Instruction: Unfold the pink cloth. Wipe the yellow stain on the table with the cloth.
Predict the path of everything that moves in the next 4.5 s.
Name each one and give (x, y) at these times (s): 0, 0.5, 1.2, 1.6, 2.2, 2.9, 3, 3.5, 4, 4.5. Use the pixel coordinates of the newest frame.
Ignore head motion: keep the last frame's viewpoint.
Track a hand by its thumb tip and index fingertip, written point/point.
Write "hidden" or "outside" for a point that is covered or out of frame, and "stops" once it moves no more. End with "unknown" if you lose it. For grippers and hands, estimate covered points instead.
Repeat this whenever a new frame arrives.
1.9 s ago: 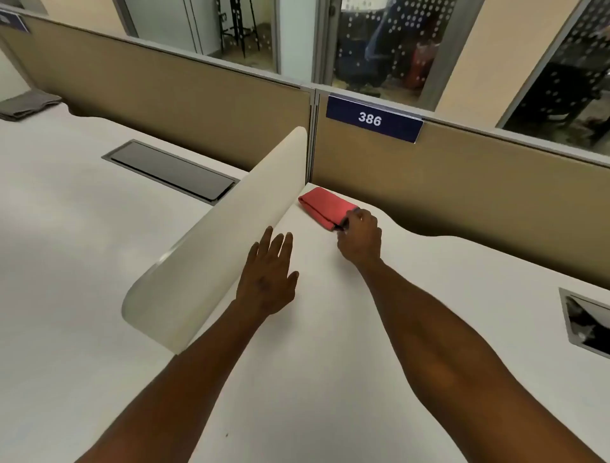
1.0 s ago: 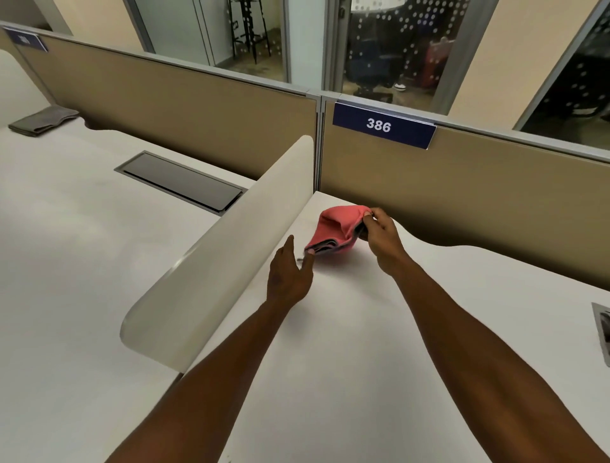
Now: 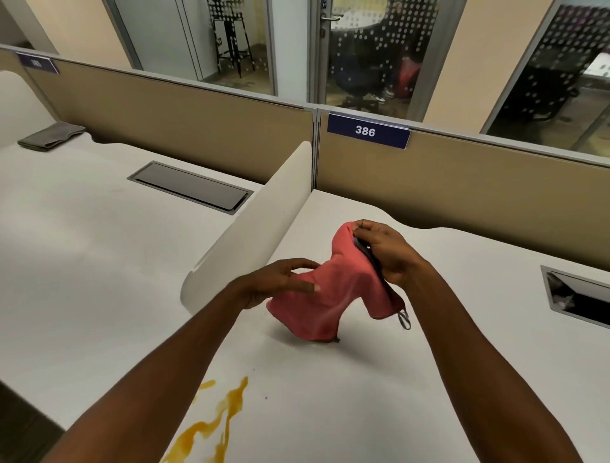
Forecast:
pink cloth with grey trim: (338, 284) (265, 341) (216, 366) (211, 382) (243, 375) (254, 371) (253, 376) (239, 384) (250, 372) (252, 363)
left hand: (316, 290)/(322, 277) (276, 289)/(289, 282) (169, 323)/(199, 316) (168, 340)/(187, 337) (201, 344)/(208, 313) (199, 374)/(208, 366) (196, 380)/(206, 373) (172, 403)/(195, 384) (127, 413)/(137, 400) (139, 423)/(142, 399)
right hand: (353, 232)/(343, 235) (314, 304)/(311, 285) (260, 374)/(259, 332) (283, 344)/(260, 357) (286, 363)/(288, 336) (293, 382)/(298, 364) (288, 392)/(291, 379) (254, 391)/(260, 365) (234, 394)/(236, 363) (233, 383)/(237, 352)

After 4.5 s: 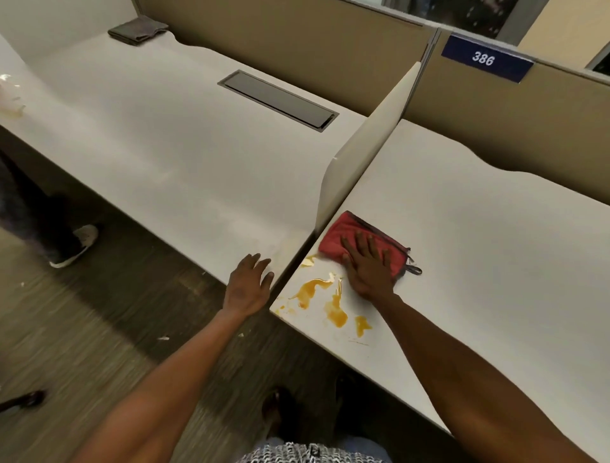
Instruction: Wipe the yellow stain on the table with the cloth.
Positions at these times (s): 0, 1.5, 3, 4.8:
pink cloth with grey trim: (360, 245) (332, 266) (385, 320) (324, 324)
left hand: (270, 273)/(266, 259) (265, 281)/(262, 254) (283, 277)/(283, 251) (282, 282)/(286, 253)
right hand: (345, 257)/(345, 237) (335, 272)/(328, 258) (377, 336)/(386, 311) (314, 329)/(329, 313)

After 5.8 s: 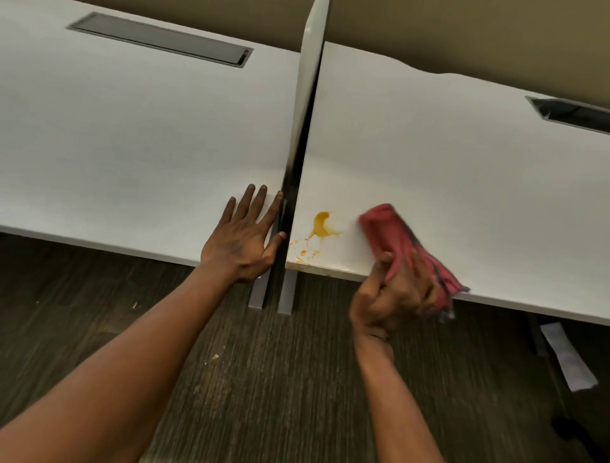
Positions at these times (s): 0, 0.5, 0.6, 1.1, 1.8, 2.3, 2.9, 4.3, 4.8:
pink cloth with grey trim: (405, 254) (387, 209) (347, 202) (329, 205) (294, 222) (294, 218) (290, 225) (302, 208) (301, 226)
left hand: (281, 231)/(277, 191) (282, 231)/(276, 190) (281, 229)/(277, 190) (279, 227)/(272, 188) (273, 223)/(264, 185) (245, 209)/(242, 175) (253, 213)/(252, 182) (256, 211)/(258, 181) (256, 210)/(258, 180)
right hand: (389, 255)/(392, 247) (383, 200)/(383, 206) (349, 197)/(347, 199) (333, 207)/(326, 199) (305, 219)/(287, 205) (293, 206)/(282, 207) (288, 221)/(279, 226) (298, 227)/(292, 199) (294, 239)/(276, 223)

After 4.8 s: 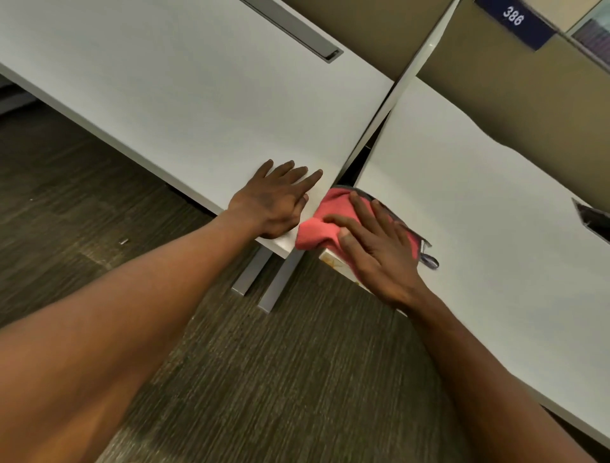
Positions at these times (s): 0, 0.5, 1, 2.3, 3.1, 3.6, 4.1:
pink cloth with grey trim: (353, 224) (350, 231) (344, 235) (351, 240) (356, 250) (347, 234) (346, 242)
right hand: (343, 233)/(327, 212) (341, 245)/(329, 218) (338, 252)/(322, 234) (319, 264)/(318, 239) (337, 271)/(341, 237) (308, 235)/(319, 217) (319, 260)/(317, 237)

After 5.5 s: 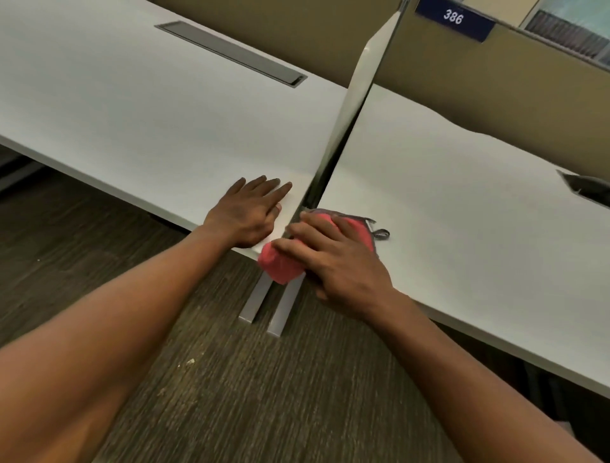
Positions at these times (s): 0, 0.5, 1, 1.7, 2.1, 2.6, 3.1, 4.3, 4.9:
pink cloth with grey trim: (319, 242) (323, 239) (316, 245) (327, 253) (322, 243) (335, 268) (339, 229) (322, 235) (326, 244)
right hand: (312, 276)/(283, 235) (301, 269)/(282, 240) (302, 277)/(296, 218) (326, 277)/(299, 232) (303, 249)/(298, 234) (321, 284)/(308, 260) (321, 245)/(351, 199) (275, 242)/(302, 203) (308, 257)/(308, 228)

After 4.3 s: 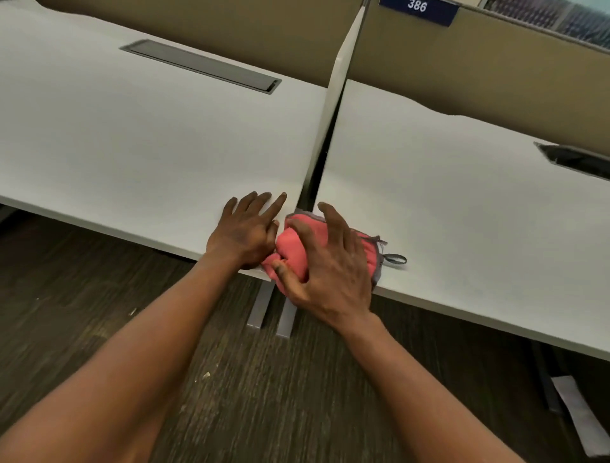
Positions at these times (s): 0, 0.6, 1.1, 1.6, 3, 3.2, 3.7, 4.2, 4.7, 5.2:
pink cloth with grey trim: (319, 248) (324, 255) (329, 252) (365, 262) (331, 250) (311, 247) (323, 240) (309, 240) (305, 242) (316, 235)
left hand: (275, 220)/(281, 190) (274, 220)/(280, 192) (275, 219)/(282, 193) (274, 220)/(282, 192) (274, 219)/(279, 188) (275, 220)/(277, 188) (273, 219)/(274, 188) (268, 218)/(271, 187) stops
right hand: (276, 261)/(296, 220) (309, 269)/(305, 242) (301, 268)/(322, 234) (338, 280)/(361, 246) (314, 266)/(332, 239) (288, 252)/(302, 231) (295, 251)/(310, 222) (289, 229)/(289, 231) (285, 236)/(292, 241) (317, 224)/(316, 223)

